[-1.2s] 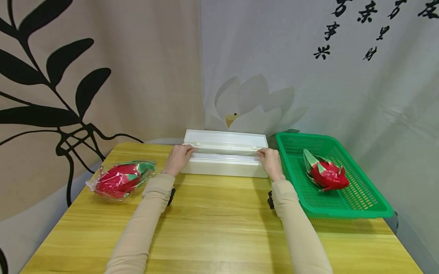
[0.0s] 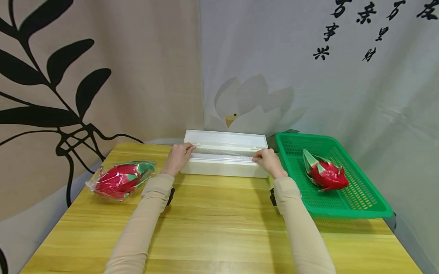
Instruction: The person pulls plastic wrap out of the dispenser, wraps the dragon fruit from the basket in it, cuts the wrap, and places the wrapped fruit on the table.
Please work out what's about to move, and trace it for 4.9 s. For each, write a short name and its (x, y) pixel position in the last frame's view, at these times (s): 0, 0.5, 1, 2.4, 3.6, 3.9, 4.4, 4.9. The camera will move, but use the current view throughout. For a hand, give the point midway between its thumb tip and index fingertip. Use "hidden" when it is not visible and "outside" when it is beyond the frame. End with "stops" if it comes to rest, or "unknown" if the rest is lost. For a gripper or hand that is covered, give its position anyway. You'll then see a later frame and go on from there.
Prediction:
clear plastic wrap sheet: (225, 155) (225, 155) (225, 154) (226, 148) (226, 144) (226, 143) stops
left hand: (192, 148) (192, 148) (191, 147) (190, 139) (188, 130) (187, 128) (188, 125) (187, 123)
right hand: (249, 160) (250, 156) (253, 153) (254, 143) (257, 136) (258, 134) (258, 132) (259, 129)

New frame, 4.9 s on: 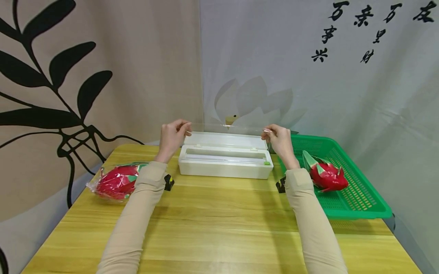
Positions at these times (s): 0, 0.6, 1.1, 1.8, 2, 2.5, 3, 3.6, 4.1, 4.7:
clear plastic wrap sheet: (226, 141) (226, 139) (226, 136) (227, 133) (227, 132) (227, 130) (228, 128) (227, 125) (229, 124) (228, 120)
left hand: (187, 124) (186, 120) (186, 115) (185, 108) (184, 106) (183, 101) (182, 96) (180, 89) (180, 87) (177, 81)
right hand: (259, 130) (260, 126) (263, 121) (265, 114) (265, 111) (268, 106) (270, 101) (272, 95) (277, 91) (278, 85)

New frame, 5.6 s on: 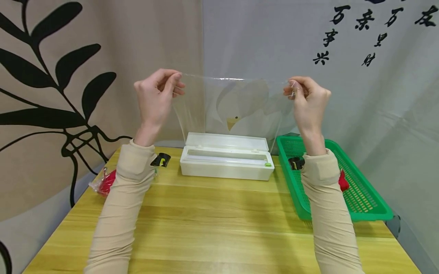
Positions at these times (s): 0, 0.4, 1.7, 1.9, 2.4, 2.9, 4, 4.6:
clear plastic wrap sheet: (230, 117) (230, 120) (230, 181) (229, 193) (227, 209) (226, 217) (226, 220) (227, 221)
left hand: (177, 74) (175, 80) (160, 203) (160, 223) (162, 253) (168, 263) outside outside
right hand: (285, 80) (289, 86) (305, 205) (300, 223) (284, 251) (276, 259) (273, 268) (277, 272)

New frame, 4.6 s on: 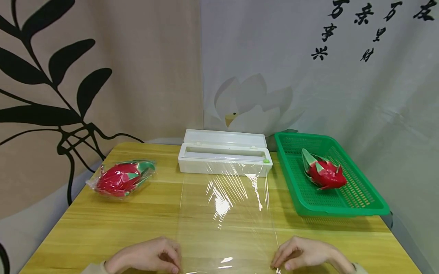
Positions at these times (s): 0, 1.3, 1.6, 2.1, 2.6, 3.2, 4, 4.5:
left hand: (175, 271) (190, 273) (190, 273) (191, 273) (191, 270) (189, 267) stops
right hand: (275, 267) (261, 254) (267, 250) (296, 176) (317, 145) (320, 159) (313, 167) (312, 168)

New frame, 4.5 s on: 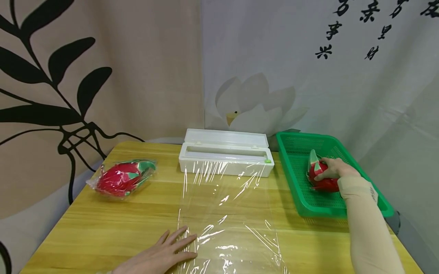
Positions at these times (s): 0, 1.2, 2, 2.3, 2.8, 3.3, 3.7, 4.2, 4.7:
red dragon fruit with green tips: (327, 175) (325, 161) (302, 158) (285, 163) (261, 179) (240, 201) (228, 217) (225, 228) (226, 230)
right hand: (314, 168) (312, 156) (292, 156) (280, 163) (257, 181) (237, 204) (226, 218) (222, 231) (223, 233)

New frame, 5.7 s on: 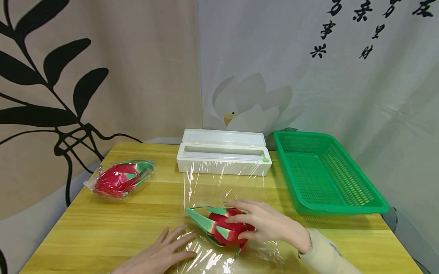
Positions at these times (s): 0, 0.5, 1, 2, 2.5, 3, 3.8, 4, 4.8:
clear plastic wrap sheet: (226, 217) (226, 217) (226, 218) (227, 218) (227, 217) (227, 210) (226, 207) stops
left hand: (189, 268) outside outside outside (178, 270) (180, 252) (194, 222) (198, 217) (211, 214)
right hand: (228, 229) (247, 232) (256, 260) (274, 269) (275, 262) (275, 237) (254, 214) (251, 214) (245, 214)

